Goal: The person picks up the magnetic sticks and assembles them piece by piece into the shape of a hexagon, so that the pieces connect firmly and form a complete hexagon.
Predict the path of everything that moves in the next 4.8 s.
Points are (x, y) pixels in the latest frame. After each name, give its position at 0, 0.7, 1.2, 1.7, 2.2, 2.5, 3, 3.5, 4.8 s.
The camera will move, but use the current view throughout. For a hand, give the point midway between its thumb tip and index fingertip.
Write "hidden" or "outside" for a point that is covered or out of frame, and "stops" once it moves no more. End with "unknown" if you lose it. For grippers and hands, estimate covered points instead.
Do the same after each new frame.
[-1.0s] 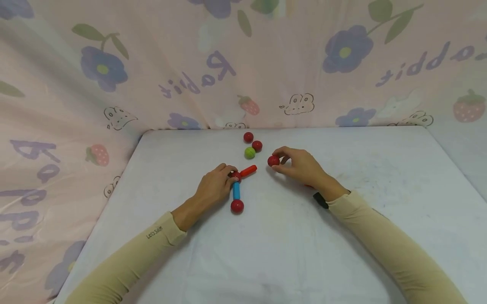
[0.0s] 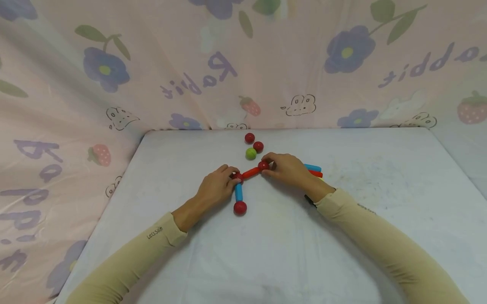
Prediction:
red magnetic ball: (240, 208) (252, 208) stops
red magnetic stick: (314, 186) (314, 186) (314, 186) (315, 186) (313, 188) (313, 189) (309, 183) (300, 179) (276, 168)
right hand: (265, 168) (279, 166) (311, 177) (320, 189) (319, 192) (318, 191) (314, 187) (305, 182) (279, 170)

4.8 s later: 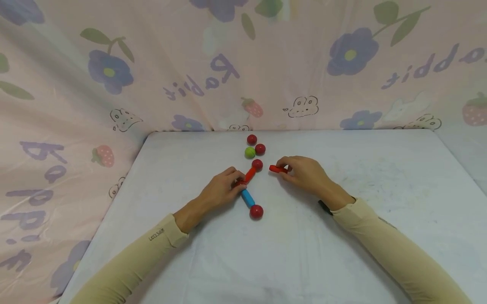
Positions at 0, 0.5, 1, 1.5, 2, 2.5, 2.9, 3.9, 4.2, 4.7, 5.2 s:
red magnetic ball: (256, 212) (258, 214) (267, 217) (266, 223) stops
blue magnetic stick: (248, 198) (250, 201) (256, 205) (253, 213) (252, 216) stops
red magnetic ball: (240, 183) (242, 185) (246, 193) (239, 203) (238, 206) (238, 208) (238, 208) (238, 208) (238, 208) (238, 208) (236, 213)
red magnetic stick: (250, 175) (251, 177) (252, 181) (243, 189) (241, 191) (239, 193) (239, 193) (239, 193) (239, 193) (239, 193) (235, 197)
red magnetic ball: (257, 165) (260, 167) (256, 169) (246, 175) (244, 178) (243, 178) (242, 178) (241, 179) (240, 180) (240, 180) (235, 182)
red magnetic stick: (279, 170) (276, 169) (269, 168) (259, 173) (256, 175) (256, 174) (255, 174) (253, 175) (253, 175) (253, 175) (246, 177)
left hand: (248, 186) (249, 187) (252, 190) (245, 176) (246, 179) (245, 179) (244, 179) (243, 180) (243, 180) (242, 181) (237, 184)
right hand: (281, 172) (277, 171) (273, 170) (265, 174) (261, 176) (263, 173) (266, 162) (262, 151) (262, 153) (265, 154) (264, 157)

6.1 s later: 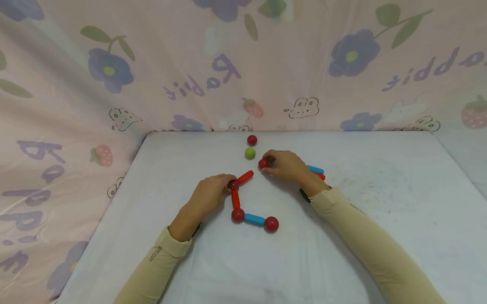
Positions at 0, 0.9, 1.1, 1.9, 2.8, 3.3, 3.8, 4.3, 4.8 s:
red magnetic ball: (272, 225) (272, 225) (272, 225) (281, 217) stops
blue magnetic stick: (255, 220) (255, 220) (255, 220) (264, 216) stops
red magnetic ball: (238, 215) (238, 215) (238, 215) (247, 216) stops
red magnetic ball: (264, 165) (258, 170) (258, 169) (253, 168) stops
yellow-green magnetic stick: hidden (317, 182) (317, 182) hidden (316, 182) (316, 185) (314, 185) (301, 180) (290, 175)
right hand: (265, 165) (259, 172) (259, 172) (277, 177) (320, 188) (321, 189) (320, 188) (306, 182) (293, 178)

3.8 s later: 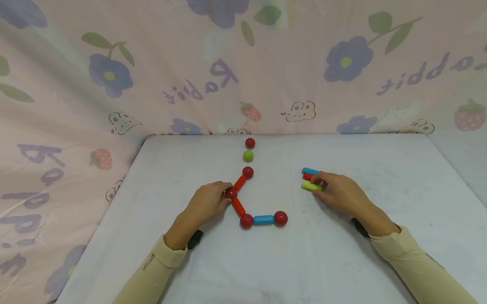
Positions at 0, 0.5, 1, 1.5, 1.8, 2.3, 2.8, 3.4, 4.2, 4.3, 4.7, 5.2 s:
red magnetic ball: (281, 218) (281, 218) (281, 218) (281, 218) (281, 218) (281, 218) (281, 218) (281, 218) (281, 218) (281, 218) (285, 216) (289, 210)
blue magnetic stick: (263, 220) (263, 220) (263, 220) (263, 220) (263, 220) (263, 220) (263, 220) (263, 220) (263, 220) (263, 220) (268, 219) (274, 217)
red magnetic ball: (247, 221) (247, 221) (247, 221) (247, 221) (247, 221) (247, 221) (247, 221) (247, 221) (247, 221) (247, 221) (251, 222) (258, 224)
yellow-green magnetic stick: (311, 187) (298, 182) (287, 177) (281, 176) (279, 174) (269, 173) (267, 173) (262, 173) (263, 174) (263, 174) (260, 173) (256, 174)
right hand: (317, 190) (303, 184) (290, 180) (284, 178) (282, 176) (272, 176) (271, 176) (266, 175) (266, 176) (266, 176) (265, 174) (262, 173)

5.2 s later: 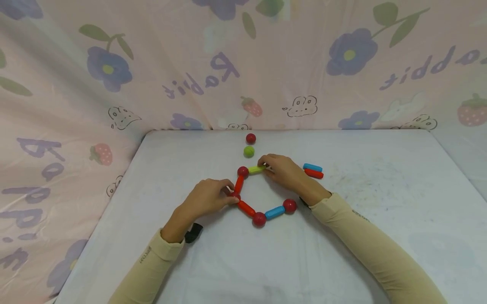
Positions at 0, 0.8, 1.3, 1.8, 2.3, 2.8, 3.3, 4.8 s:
red magnetic ball: (251, 139) (251, 139) (251, 139) (251, 139) (251, 139) (251, 140) (254, 141) (264, 155)
left hand: (237, 199) (241, 176) stops
right hand: (263, 169) (258, 172) (262, 166) (260, 150) (259, 138) (253, 140) (254, 143) (264, 156)

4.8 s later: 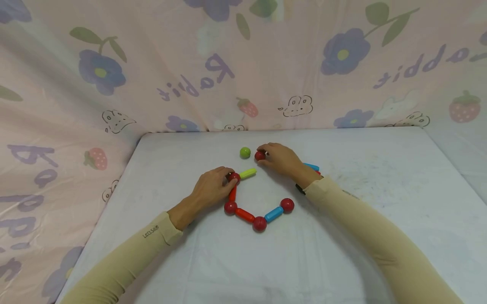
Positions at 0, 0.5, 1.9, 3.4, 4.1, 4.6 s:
red magnetic ball: (288, 204) (288, 204) (288, 204) (293, 191) stops
blue magnetic stick: (274, 215) (274, 215) (274, 215) (284, 202) stops
red magnetic ball: (259, 224) (259, 224) (259, 224) (274, 216) stops
red magnetic stick: (244, 215) (244, 215) (244, 215) (257, 214) stops
red magnetic ball: (231, 207) (231, 207) (231, 207) (240, 212) stops
red magnetic ball: (260, 155) (261, 164) (260, 168) (252, 164) stops
right hand: (260, 156) (262, 165) (262, 169) (285, 172) (314, 176) (312, 177)

